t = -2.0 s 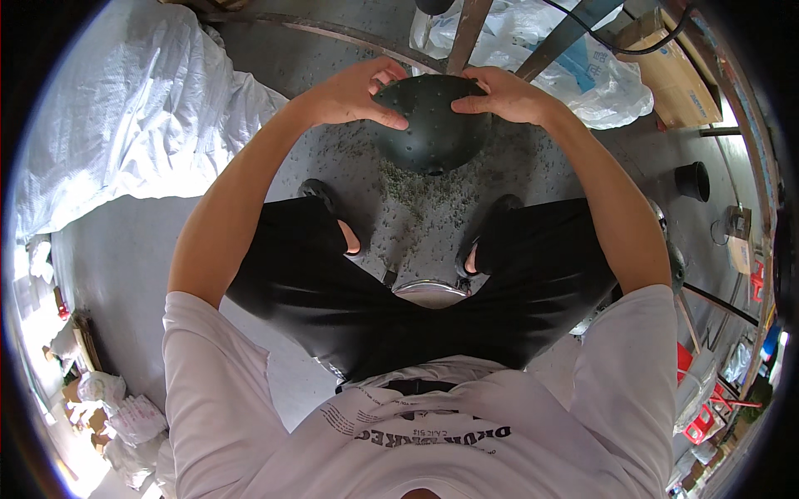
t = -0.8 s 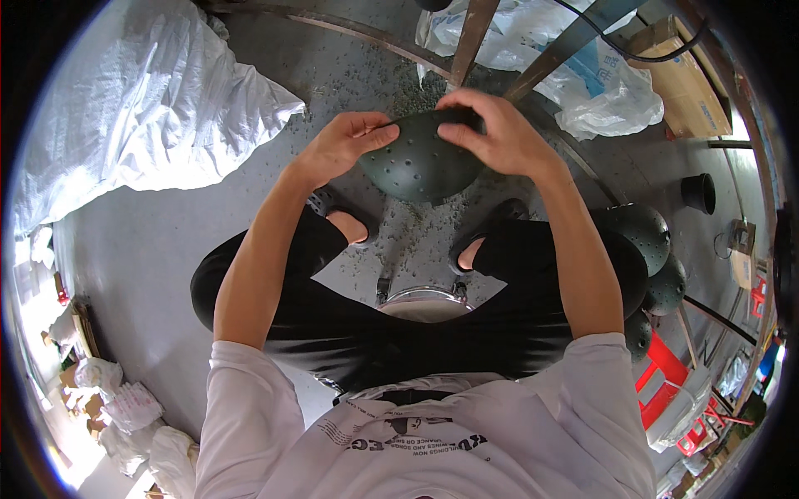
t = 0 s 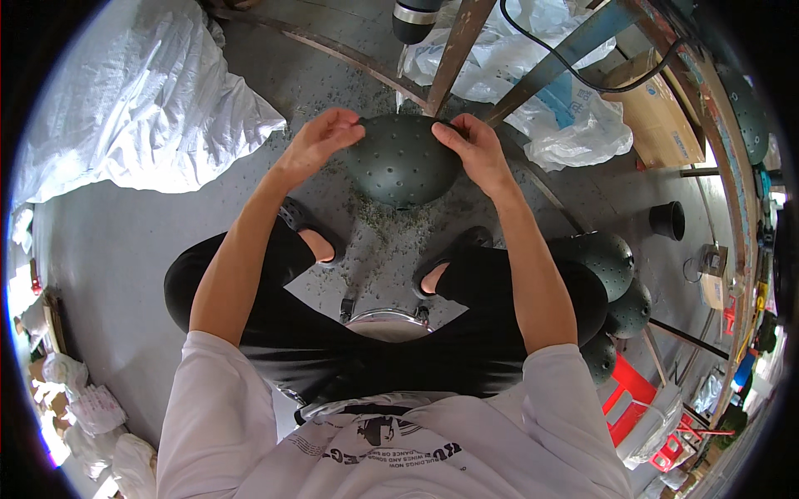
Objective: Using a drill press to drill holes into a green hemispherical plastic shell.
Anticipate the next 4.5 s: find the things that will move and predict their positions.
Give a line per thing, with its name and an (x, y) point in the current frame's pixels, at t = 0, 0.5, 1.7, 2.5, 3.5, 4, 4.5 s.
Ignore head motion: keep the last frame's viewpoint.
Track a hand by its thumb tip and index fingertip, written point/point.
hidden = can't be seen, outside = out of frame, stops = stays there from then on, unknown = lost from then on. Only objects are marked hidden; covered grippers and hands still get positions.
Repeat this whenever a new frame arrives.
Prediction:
dark green dimpled plastic dome shell: (402, 160) (387, 152) (387, 126) (388, 131) stops
left hand: (358, 130)/(358, 123) (376, 121)/(357, 110) (371, 78)/(355, 69) (372, 75)/(358, 71) (372, 69)/(360, 69) (370, 68)/(354, 70) (370, 68)/(349, 68)
right hand: (433, 127)/(443, 135) (415, 132)/(432, 114) (421, 91)/(441, 83) (424, 87)/(437, 85) (438, 75)/(441, 86) stops

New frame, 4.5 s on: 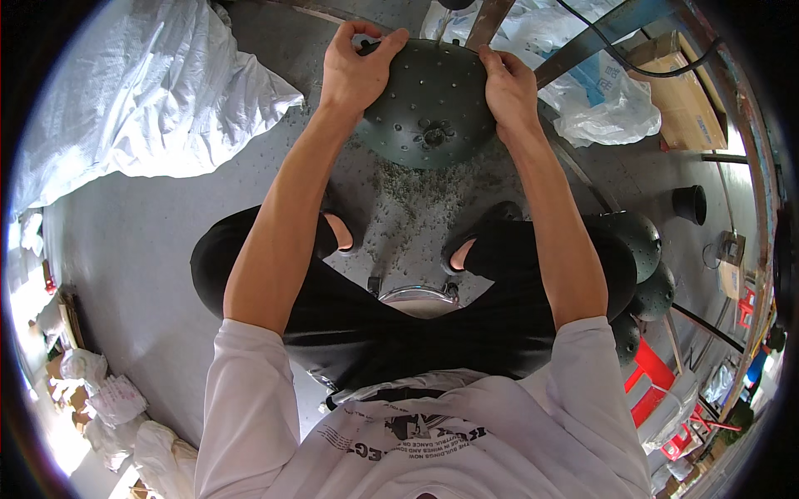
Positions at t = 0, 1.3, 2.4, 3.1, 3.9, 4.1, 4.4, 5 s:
dark green dimpled plastic dome shell: (427, 104) (423, 102) (429, 109) (429, 130) (420, 135) (420, 128) (419, 121) (422, 122)
left hand: (404, 35)/(378, 36) (396, 33)/(375, 38) (403, 45)/(379, 51) (422, 96)/(410, 83) (413, 88)/(396, 112) (398, 78)/(390, 102) (380, 59)/(387, 81) (416, 84)/(397, 94)
right hand: (480, 48)/(479, 56) (478, 46)/(473, 54) (477, 53)/(473, 64) (458, 86)/(462, 83) (463, 83)/(456, 81) (495, 76)/(472, 85) (484, 78)/(464, 92) (466, 72)/(467, 83)

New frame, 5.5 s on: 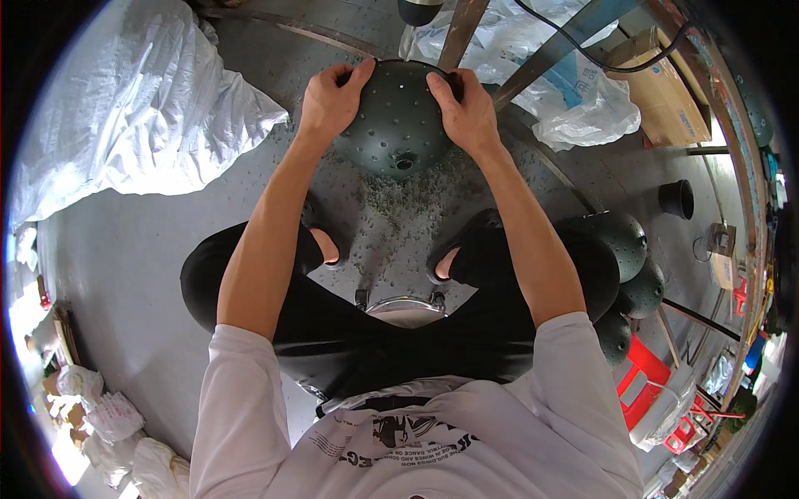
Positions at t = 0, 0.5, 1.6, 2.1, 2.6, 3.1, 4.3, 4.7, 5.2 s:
dark green dimpled plastic dome shell: (396, 119) (403, 111) (403, 109) (401, 111) (403, 115) (404, 116) (404, 143) (402, 135) (410, 127)
right hand: (430, 77)/(450, 78) (444, 63)/(464, 71) (440, 58)/(461, 70) (441, 59)/(463, 69) (449, 63)/(463, 73) (451, 57)/(460, 75) (424, 105)/(443, 96) (470, 81)/(455, 88) (471, 82)/(453, 91)

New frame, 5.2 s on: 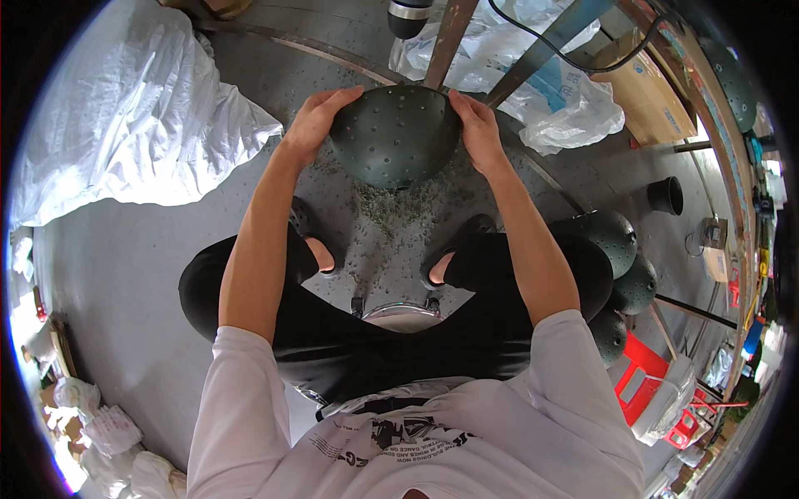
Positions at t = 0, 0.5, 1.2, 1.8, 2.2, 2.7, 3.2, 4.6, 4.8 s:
dark green dimpled plastic dome shell: (396, 136) (387, 137) (387, 136) (395, 134) (393, 131) (390, 132) (387, 129) stops
left hand: (356, 90)/(364, 102) (341, 88)/(354, 103) (343, 87)/(356, 103) (353, 103)/(359, 102) (352, 99)/(354, 89) (362, 102)/(347, 88) (353, 96)/(343, 91) (362, 96)/(345, 77) (358, 95)/(344, 77)
right hand: (451, 91)/(435, 101) (439, 106)/(429, 102) (446, 112)/(437, 96) (454, 108)/(448, 95) (449, 100)/(444, 96) (434, 91)/(436, 90) (434, 90)/(438, 83) (431, 79)/(437, 83) (430, 80)/(437, 84)

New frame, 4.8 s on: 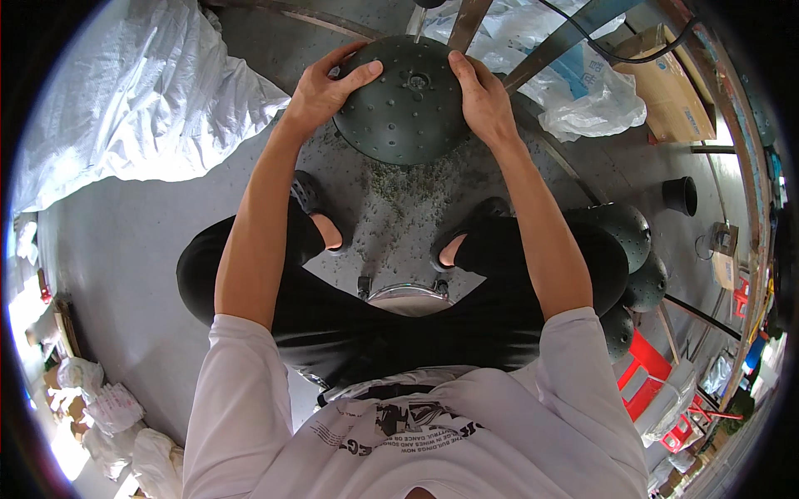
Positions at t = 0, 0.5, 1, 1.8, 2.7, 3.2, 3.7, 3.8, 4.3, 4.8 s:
dark green dimpled plastic dome shell: (402, 100) (403, 100) (402, 100) (402, 100) (399, 102) (405, 97) (403, 121) (404, 123) (404, 102) (407, 96)
left hand: (378, 65)/(362, 48) (379, 67)/(362, 47) (379, 64)/(363, 48) (377, 61)/(361, 49) (378, 55)/(365, 48) (382, 56)/(366, 40) (388, 84)/(362, 73) (387, 82)/(362, 76) (368, 72)/(346, 72) (373, 83)/(343, 68)
right hand: (456, 54)/(461, 60) (457, 54)/(461, 58) (458, 53)/(462, 58) (465, 52)/(466, 58) (466, 54)/(463, 57) (466, 51)/(466, 53) (446, 87)/(449, 68) (447, 86)/(448, 67) (463, 98)/(447, 110) (464, 87)/(466, 93)

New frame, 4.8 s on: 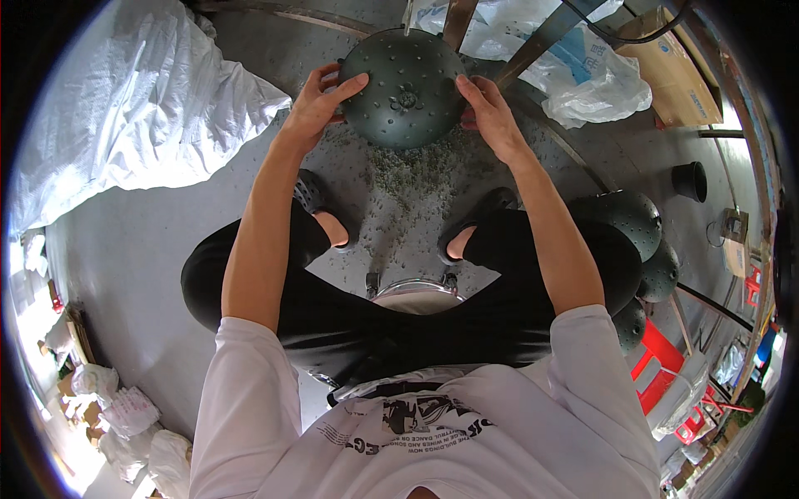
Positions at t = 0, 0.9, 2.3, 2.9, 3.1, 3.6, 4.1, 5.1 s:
left hand: (366, 78)/(337, 65) (370, 96)/(358, 51) (361, 83)/(353, 43) (359, 81)/(353, 44) (358, 81)/(352, 43) (355, 80)/(350, 45) stops
right hand: (461, 77)/(464, 82) (452, 56)/(468, 55) (448, 44)/(465, 50) (447, 44)/(465, 50) (447, 42)/(463, 51) stops

